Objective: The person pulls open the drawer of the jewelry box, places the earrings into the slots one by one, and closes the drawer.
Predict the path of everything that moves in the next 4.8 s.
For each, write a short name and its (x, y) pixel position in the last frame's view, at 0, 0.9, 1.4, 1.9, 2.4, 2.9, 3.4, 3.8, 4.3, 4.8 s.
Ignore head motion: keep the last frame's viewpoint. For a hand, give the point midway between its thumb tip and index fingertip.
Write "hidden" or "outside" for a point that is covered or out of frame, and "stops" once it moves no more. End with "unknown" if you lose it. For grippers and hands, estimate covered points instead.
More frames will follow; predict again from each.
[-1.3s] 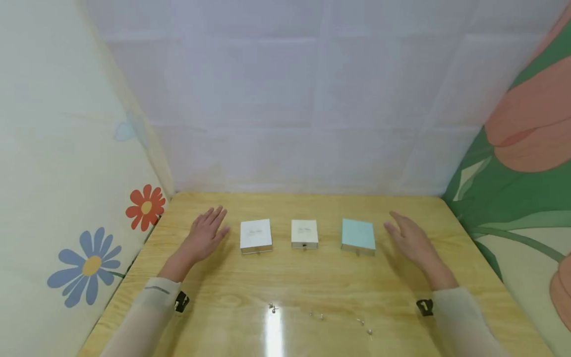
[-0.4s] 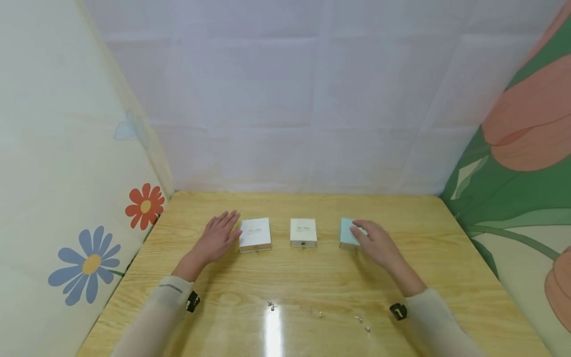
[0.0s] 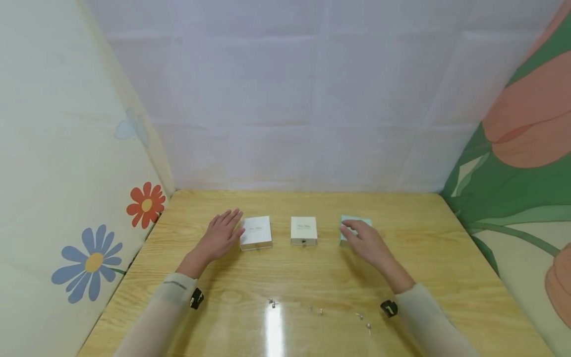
right hand: (347, 225) (328, 235) (307, 246) (292, 249) (278, 252) (268, 260) (260, 260) stops

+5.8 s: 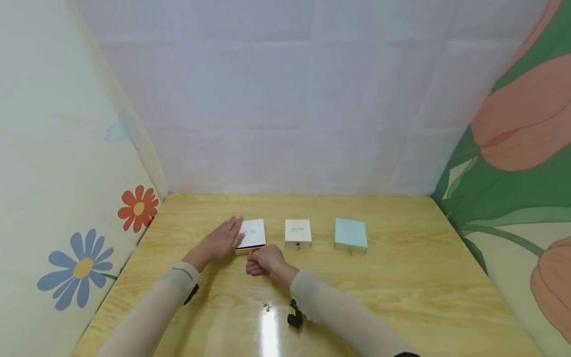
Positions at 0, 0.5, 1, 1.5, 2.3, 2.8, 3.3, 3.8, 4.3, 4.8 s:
right hand: (251, 262) (251, 265) (251, 266) (251, 269) (250, 274) (250, 275) (250, 277) (250, 279) stops

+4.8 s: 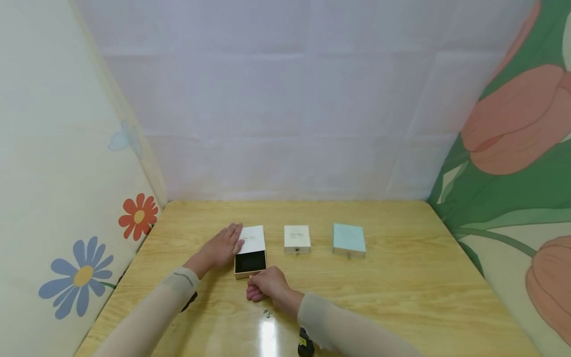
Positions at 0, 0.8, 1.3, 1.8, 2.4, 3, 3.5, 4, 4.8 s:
right hand: (251, 287) (251, 288) (251, 290) (250, 292) (252, 292) (265, 300) (270, 313) (270, 314) (272, 318)

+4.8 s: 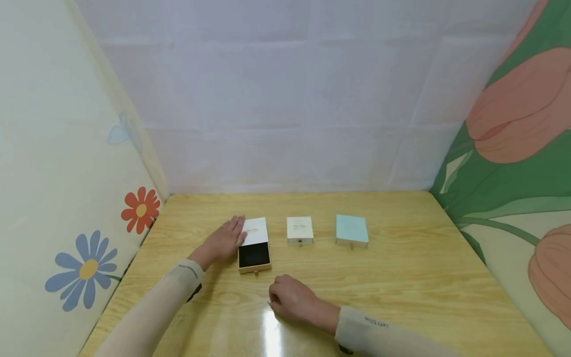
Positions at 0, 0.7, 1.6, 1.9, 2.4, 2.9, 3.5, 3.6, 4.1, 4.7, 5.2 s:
small silver earring: (273, 302) (274, 300) (273, 291) (273, 284) (272, 269) (269, 260) (265, 256) (264, 256) stops
right hand: (277, 309) (282, 305) (276, 293) (274, 287) (272, 274) (269, 264) (265, 258) stops

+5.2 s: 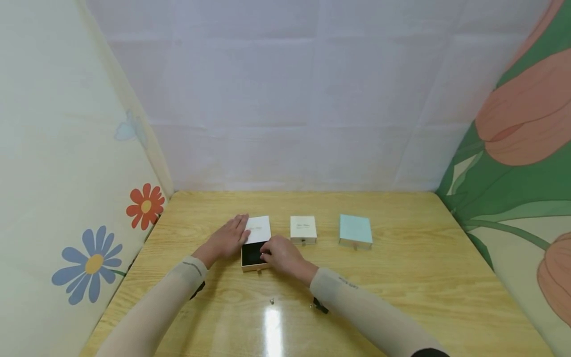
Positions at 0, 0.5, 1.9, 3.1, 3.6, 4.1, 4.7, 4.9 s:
right hand: (263, 258) (263, 259) (264, 259) (271, 267) (272, 283) (270, 297) (271, 304) (272, 306)

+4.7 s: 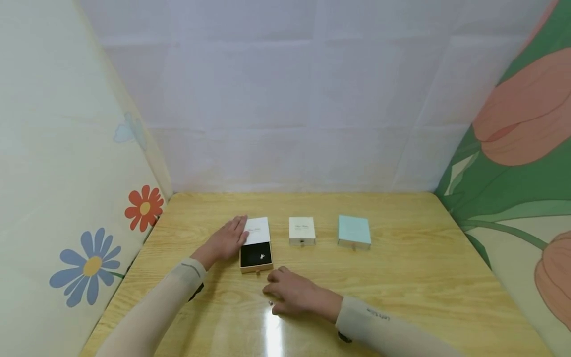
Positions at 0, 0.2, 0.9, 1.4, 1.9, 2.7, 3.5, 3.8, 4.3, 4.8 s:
small silver earring: (270, 302) (270, 302) (268, 301) (266, 297) (263, 295) (264, 290) (263, 290) (263, 286) (261, 282) (262, 278)
right hand: (270, 305) (270, 307) (271, 309) (267, 300) (264, 298) (266, 294) (264, 296) (264, 291) (264, 287) (264, 283)

